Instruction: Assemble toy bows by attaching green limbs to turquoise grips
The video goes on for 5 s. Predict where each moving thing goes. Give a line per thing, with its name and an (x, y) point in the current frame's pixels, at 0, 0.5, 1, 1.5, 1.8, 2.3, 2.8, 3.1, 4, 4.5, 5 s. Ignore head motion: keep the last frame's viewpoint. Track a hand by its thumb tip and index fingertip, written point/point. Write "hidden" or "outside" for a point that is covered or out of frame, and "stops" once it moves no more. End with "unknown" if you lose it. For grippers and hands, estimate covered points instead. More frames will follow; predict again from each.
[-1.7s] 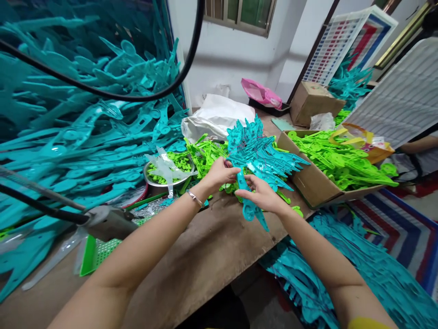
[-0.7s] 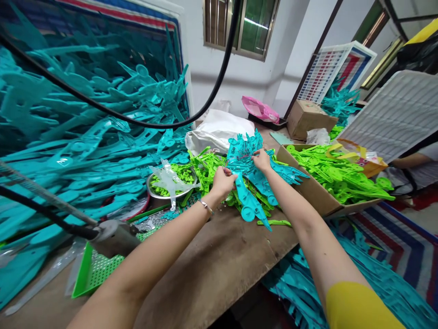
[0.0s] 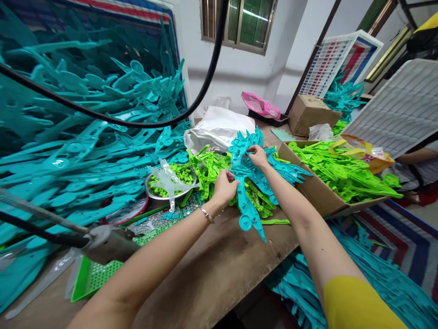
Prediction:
turquoise bow grip: (240, 174) (239, 174) (238, 172) (240, 168) (241, 169) (235, 207) outside outside (140, 312) (126, 315) (135, 311)
thin red and blue LED wires: hidden hidden hidden hidden hidden (249, 170) (163, 323) (157, 321) outside outside outside
left hand: (240, 182)/(233, 178) (239, 184)/(232, 180) (238, 183)/(231, 179) (239, 181)/(231, 176) (244, 183)/(229, 170) (230, 233)/(223, 206) outside outside outside outside/(141, 323) outside/(136, 290)
right hand: (251, 156)/(248, 150) (248, 152)/(246, 149) (244, 148)/(245, 148) (251, 140)/(251, 136) (260, 131)/(260, 131) (264, 161)/(271, 158) (197, 299)/(194, 302) (181, 309)/(179, 309) (198, 305)/(195, 300) (202, 232)/(196, 229) (195, 213)/(191, 214)

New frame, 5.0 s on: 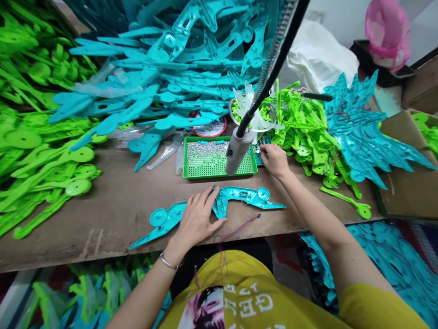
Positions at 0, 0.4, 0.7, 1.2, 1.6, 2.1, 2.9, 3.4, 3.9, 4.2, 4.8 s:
left hand: (223, 216)/(221, 187) (223, 216)/(220, 187) (223, 216)/(221, 188) (224, 218)/(218, 187) (223, 217)/(218, 191) (223, 220)/(220, 195) (222, 219)/(219, 196) (222, 218)/(219, 196) (222, 217)/(220, 192) (222, 217)/(217, 188) (195, 264)/(199, 264)
right hand: (263, 152)/(258, 151) (265, 153)/(260, 151) (264, 154)/(261, 153) (259, 156)/(255, 155) (262, 166)/(259, 165) (248, 194)/(243, 194) (262, 152)/(256, 150) (250, 186)/(249, 184) (247, 193)/(242, 192) (245, 206)/(239, 188) (263, 225)/(261, 215)

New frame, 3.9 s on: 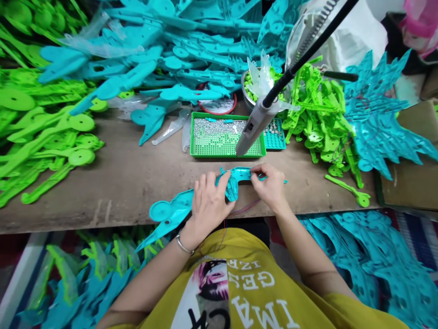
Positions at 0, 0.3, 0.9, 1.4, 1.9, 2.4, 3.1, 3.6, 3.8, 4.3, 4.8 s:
thin red and blue LED wires: (238, 211) (238, 211) (231, 215) (247, 208) (262, 203) (261, 201) (241, 213) (227, 224) (225, 225) (236, 213) (239, 209)
left hand: (229, 196)/(228, 171) (228, 196)/(224, 168) (202, 236)/(205, 237) (232, 225)/(236, 221) (258, 203)/(257, 203) (258, 200)/(257, 203) (233, 205)/(236, 204) (205, 247)/(208, 246) (198, 244)/(203, 243) (141, 224)/(147, 218) (160, 237)/(170, 226)
right hand: (255, 174)/(249, 173) (251, 187)/(247, 169) (267, 206)/(266, 197) (265, 206)/(272, 196) (262, 207)/(273, 198) (261, 206)/(272, 198) (263, 207)/(271, 197) (235, 254)/(230, 248) (221, 258)/(217, 260) (312, 214)/(306, 207) (312, 193)/(309, 189)

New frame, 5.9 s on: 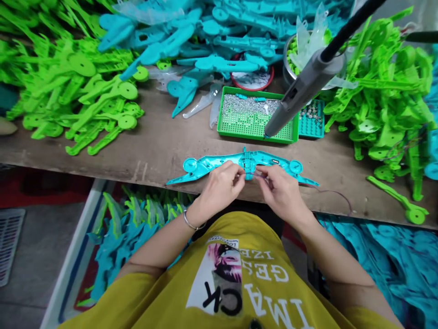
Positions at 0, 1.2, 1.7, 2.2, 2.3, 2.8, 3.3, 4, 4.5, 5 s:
thin red and blue LED wires: (259, 176) (275, 187) (273, 190) (274, 190) (275, 190) (275, 191) (276, 192) (277, 194) stops
left hand: (241, 175)/(244, 178) (240, 176)/(245, 148) (240, 168)/(247, 150) (239, 169)/(247, 152) (238, 170)/(245, 155) (239, 168)/(244, 160) (240, 170)/(244, 163) (243, 167)/(243, 169) (228, 165)/(227, 167) (230, 169)/(230, 171)
right hand: (259, 178)/(255, 171) (268, 158)/(266, 162) (259, 164)/(256, 169) (260, 163)/(259, 165) (261, 164)/(261, 165) (270, 164)/(263, 167) (271, 165)/(266, 164) (260, 167)/(256, 166) (260, 169)/(255, 166) (259, 167)/(259, 156)

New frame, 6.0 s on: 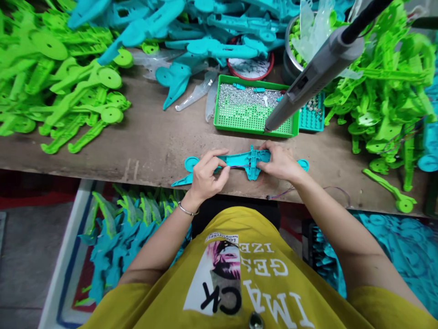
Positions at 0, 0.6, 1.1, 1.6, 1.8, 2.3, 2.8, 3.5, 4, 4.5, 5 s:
turquoise bow grip: (251, 162) (254, 161) (255, 163) (263, 166) (256, 180) stops
green bow limb: hidden hidden hidden hidden hidden hidden (77, 125) outside (194, 164) (205, 165) (202, 165)
thin red and blue LED wires: (277, 194) (245, 165) (248, 166) (245, 160) (201, 168) (198, 151) (260, 150) (271, 156) (255, 162) (265, 154) (223, 163)
left hand: (227, 166)/(226, 171) (182, 158)/(183, 157) (179, 158)/(179, 160) (166, 154)/(169, 160) (167, 153)/(172, 161) (190, 167)/(196, 164) (100, 126)/(107, 110) (29, 91)/(24, 75) (198, 174)/(209, 170) (218, 206)/(221, 168) (213, 170)/(212, 173)
right hand: (261, 163)/(260, 152) (282, 156)/(271, 148) (263, 193)/(266, 189) (280, 166)/(273, 159) unknown

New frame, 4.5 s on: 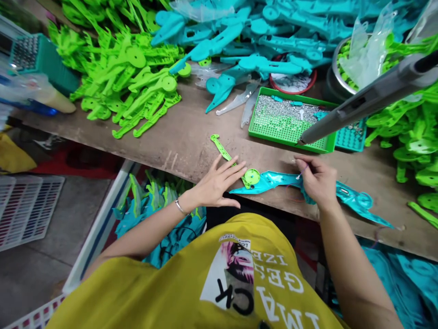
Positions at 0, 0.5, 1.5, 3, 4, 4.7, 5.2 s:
thin red and blue LED wires: (294, 164) (254, 167) (236, 166) (239, 175) (233, 171) (233, 164) (229, 162)
left hand: (241, 207)/(249, 171) (243, 172)/(241, 174) (228, 170)/(224, 159) (241, 167)/(233, 164) (235, 176)/(230, 154) (229, 165)/(224, 151) (233, 159)/(225, 150)
right hand: (298, 161)/(293, 158) (242, 169)/(239, 161) (237, 164)/(238, 167) (243, 171)/(240, 167) (241, 179)/(229, 170) (230, 159)/(229, 160) (229, 158)/(222, 151)

